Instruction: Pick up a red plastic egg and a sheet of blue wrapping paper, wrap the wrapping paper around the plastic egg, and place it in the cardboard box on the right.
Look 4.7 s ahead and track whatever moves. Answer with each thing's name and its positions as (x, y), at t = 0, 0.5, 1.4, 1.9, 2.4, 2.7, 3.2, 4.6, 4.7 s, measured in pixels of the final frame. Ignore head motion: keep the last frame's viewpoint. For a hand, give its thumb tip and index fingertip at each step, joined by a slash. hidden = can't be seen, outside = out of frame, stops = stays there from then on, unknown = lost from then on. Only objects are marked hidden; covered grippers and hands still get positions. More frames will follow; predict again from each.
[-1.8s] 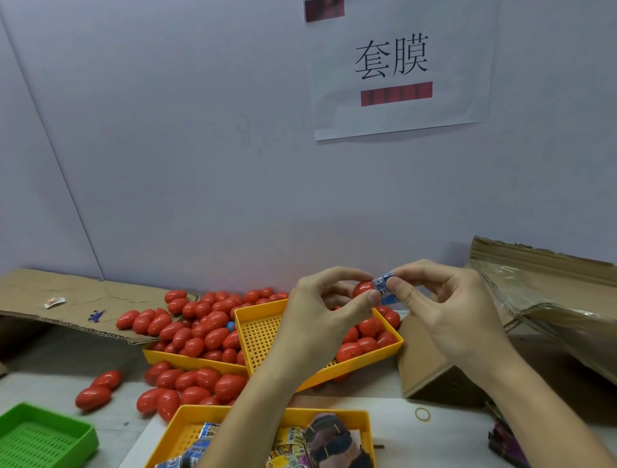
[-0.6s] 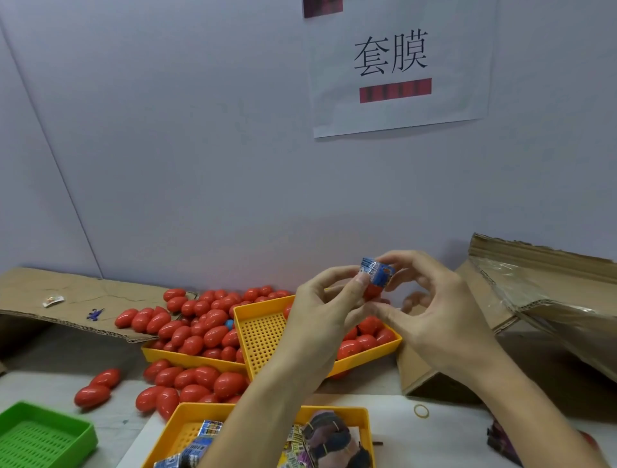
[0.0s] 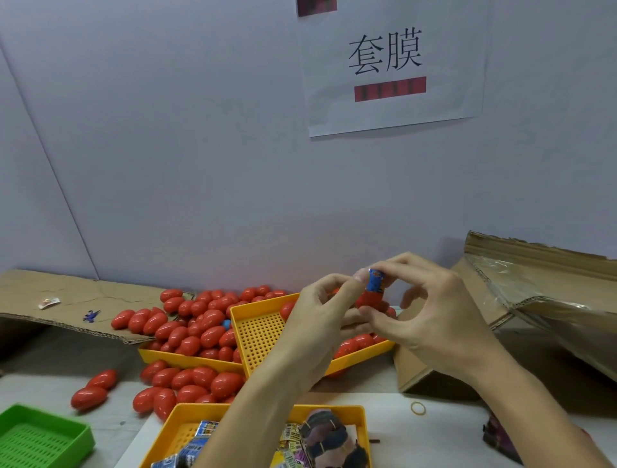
blue wrapper sleeve: (375, 281) (375, 290) (371, 289) (364, 295) (363, 285) (379, 285) (373, 282) (365, 293) (375, 290)
left hand: (368, 278)/(373, 280) (377, 293)/(388, 302) (379, 289)/(390, 312) (380, 289)/(383, 305) (376, 275)/(380, 299) (368, 275)/(395, 289) (350, 270)/(380, 279) (383, 288)/(394, 304) (380, 282)/(398, 297)
right hand: (360, 309)/(360, 270) (365, 323)/(361, 278) (369, 306)/(357, 274) (367, 313)/(359, 267) (361, 308)/(356, 274) (380, 305)/(365, 270) (371, 301)/(365, 263) (370, 311)/(356, 272) (366, 317)/(357, 270)

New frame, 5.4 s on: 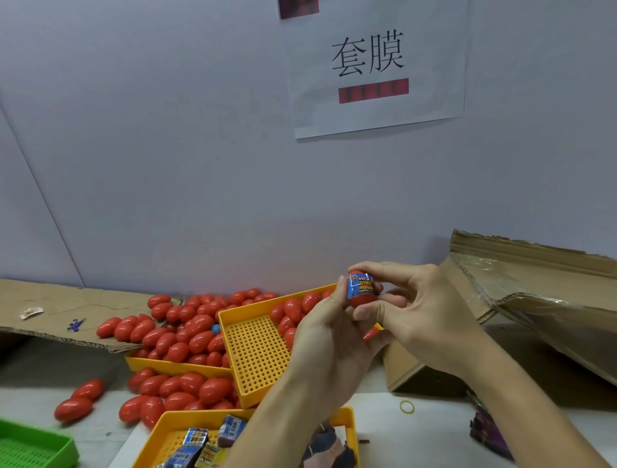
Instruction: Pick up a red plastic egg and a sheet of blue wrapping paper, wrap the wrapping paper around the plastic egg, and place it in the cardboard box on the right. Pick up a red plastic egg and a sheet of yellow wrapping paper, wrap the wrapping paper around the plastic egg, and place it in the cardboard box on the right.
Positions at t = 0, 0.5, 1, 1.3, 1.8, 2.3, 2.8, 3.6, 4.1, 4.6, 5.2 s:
red plastic egg: (361, 289) (362, 284) (363, 285) (364, 284) (364, 290) (355, 285) (477, 261) hidden hidden hidden hidden
blue wrapper sleeve: (361, 286) (362, 280) (363, 283) (364, 282) (367, 289) (355, 283) (480, 257) hidden hidden hidden hidden
yellow wrapper sleeve: hidden hidden hidden hidden hidden hidden hidden hidden hidden (287, 384) (344, 311)
left hand: (350, 280)/(381, 280) (358, 279)/(368, 276) (351, 275)/(364, 279) (349, 274)/(365, 277) (359, 280)/(363, 281) (356, 279)/(360, 280) (510, 265)/(482, 252) (275, 278)/(278, 293) (267, 278)/(271, 289) (283, 283)/(287, 290) (349, 315)/(341, 321)
right hand: (349, 314)/(348, 272) (361, 298)/(347, 262) (363, 301)/(354, 262) (366, 301)/(356, 259) (346, 307)/(348, 260) (357, 300)/(354, 257) unknown

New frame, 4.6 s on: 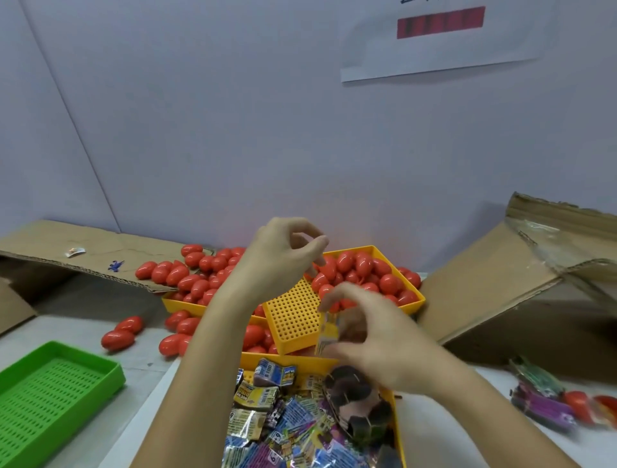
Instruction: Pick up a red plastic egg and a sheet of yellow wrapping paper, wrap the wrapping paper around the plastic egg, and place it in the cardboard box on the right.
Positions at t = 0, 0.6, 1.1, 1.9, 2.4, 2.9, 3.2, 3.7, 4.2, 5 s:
yellow wrapper sleeve: (328, 333) (390, 267) (393, 265) (400, 264) (391, 272) (385, 287) (386, 302) (384, 319) (407, 280) (436, 230)
red plastic egg: (328, 296) hidden hidden hidden hidden hidden hidden hidden (332, 296) (379, 246)
left hand: (325, 233)/(329, 242) (395, 271)/(386, 277) (384, 258)/(380, 263) (389, 255)/(399, 249) (382, 266)/(385, 254) (372, 277)/(386, 250) (374, 285)/(387, 251) (384, 298)/(394, 268) (339, 310)/(346, 276) (391, 235)/(397, 242)
right hand: (318, 352)/(317, 316) (384, 280)/(395, 233) (404, 265)/(412, 224) (399, 267)/(398, 232) (397, 268)/(391, 245) (392, 287)/(372, 258) (388, 310)/(381, 290) (380, 304)/(391, 314) (410, 269)/(417, 282) (448, 222)/(440, 232)

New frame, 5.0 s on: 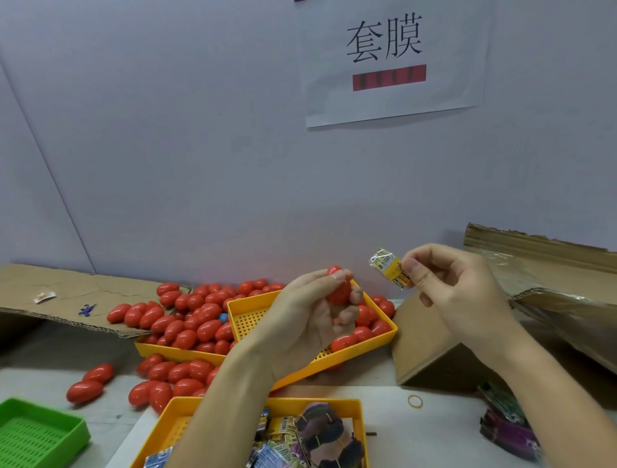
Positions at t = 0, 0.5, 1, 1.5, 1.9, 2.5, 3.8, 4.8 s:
red plastic egg: (337, 287) (358, 289) (365, 293) (371, 278) (371, 282) (368, 287) (374, 286) (380, 283)
left hand: (349, 275)/(357, 280) (359, 274)/(379, 273) (377, 282)/(376, 287) (373, 268)/(375, 265) (382, 276)/(374, 267) (387, 286)/(376, 272) (390, 284)/(387, 272) (378, 270)/(380, 262)
right hand: (400, 260)/(395, 269) (413, 255)/(401, 260) (409, 253)/(401, 260) (401, 258)/(392, 266) (401, 260)/(391, 268) (396, 273)/(387, 283) (391, 277)/(388, 288) (388, 284)/(382, 257)

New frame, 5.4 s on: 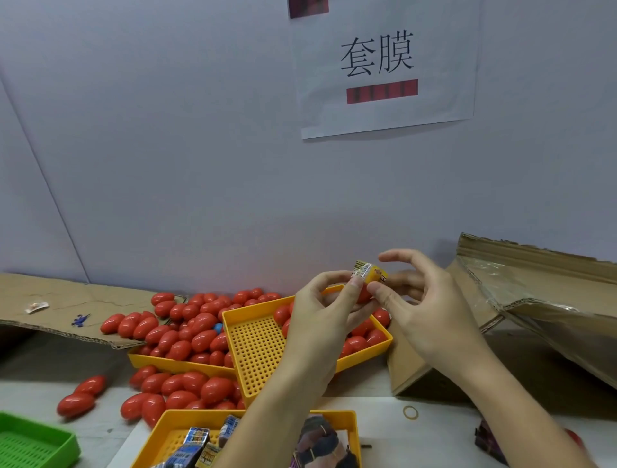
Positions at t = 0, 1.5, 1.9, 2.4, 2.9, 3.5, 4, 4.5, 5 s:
yellow wrapper sleeve: (370, 273) (359, 275) (353, 272) (361, 276) (367, 282) (365, 285) (369, 285) stops
left hand: (362, 278)/(363, 271) (362, 277)/(365, 272) (358, 274)/(364, 274) (368, 278)/(377, 278) (370, 285)/(371, 285) (371, 286)/(380, 289) (380, 284)/(393, 293) (373, 281)/(392, 286) (363, 268)/(397, 288)
right hand: (371, 285)/(375, 256) (360, 293)/(379, 241) (353, 299)/(364, 249) (358, 305)/(361, 253) (354, 319)/(358, 250) (359, 310)/(356, 253) (365, 306)/(357, 253) (362, 307)/(356, 254) (367, 300)/(364, 251)

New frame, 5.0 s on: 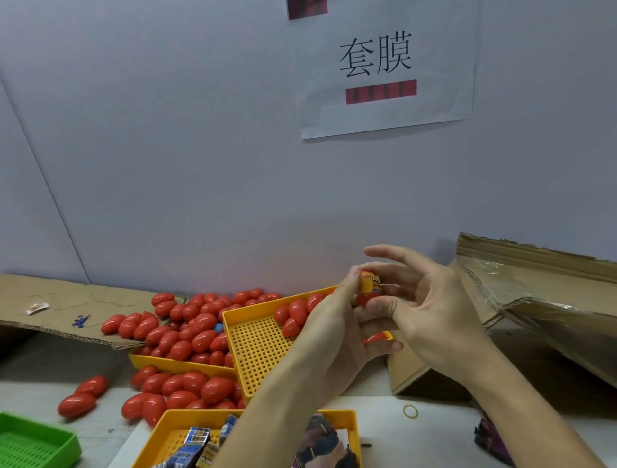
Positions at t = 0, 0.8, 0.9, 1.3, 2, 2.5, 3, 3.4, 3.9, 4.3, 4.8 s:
red plastic egg: (366, 292) (365, 287) (365, 284) (370, 283) (374, 282) (373, 280) (367, 282) (363, 283) (370, 285) stops
left hand: (362, 268)/(397, 287) (354, 274)/(384, 286) (348, 270)/(387, 286) (358, 269)/(373, 281) (364, 269)/(375, 280) (372, 277)/(391, 282) (371, 275)/(395, 285) (371, 279)/(391, 293) (358, 278)/(386, 285) (361, 276)/(388, 283) (355, 276)/(393, 286)
right hand: (367, 300)/(364, 251) (364, 302)/(364, 259) (364, 300)/(367, 256) (374, 294)/(367, 254) (371, 295)/(365, 253) (375, 293)/(367, 250) (372, 300)/(362, 256) (367, 301)/(362, 254) (359, 308)/(360, 257) (362, 313)/(360, 268) (361, 310)/(357, 269)

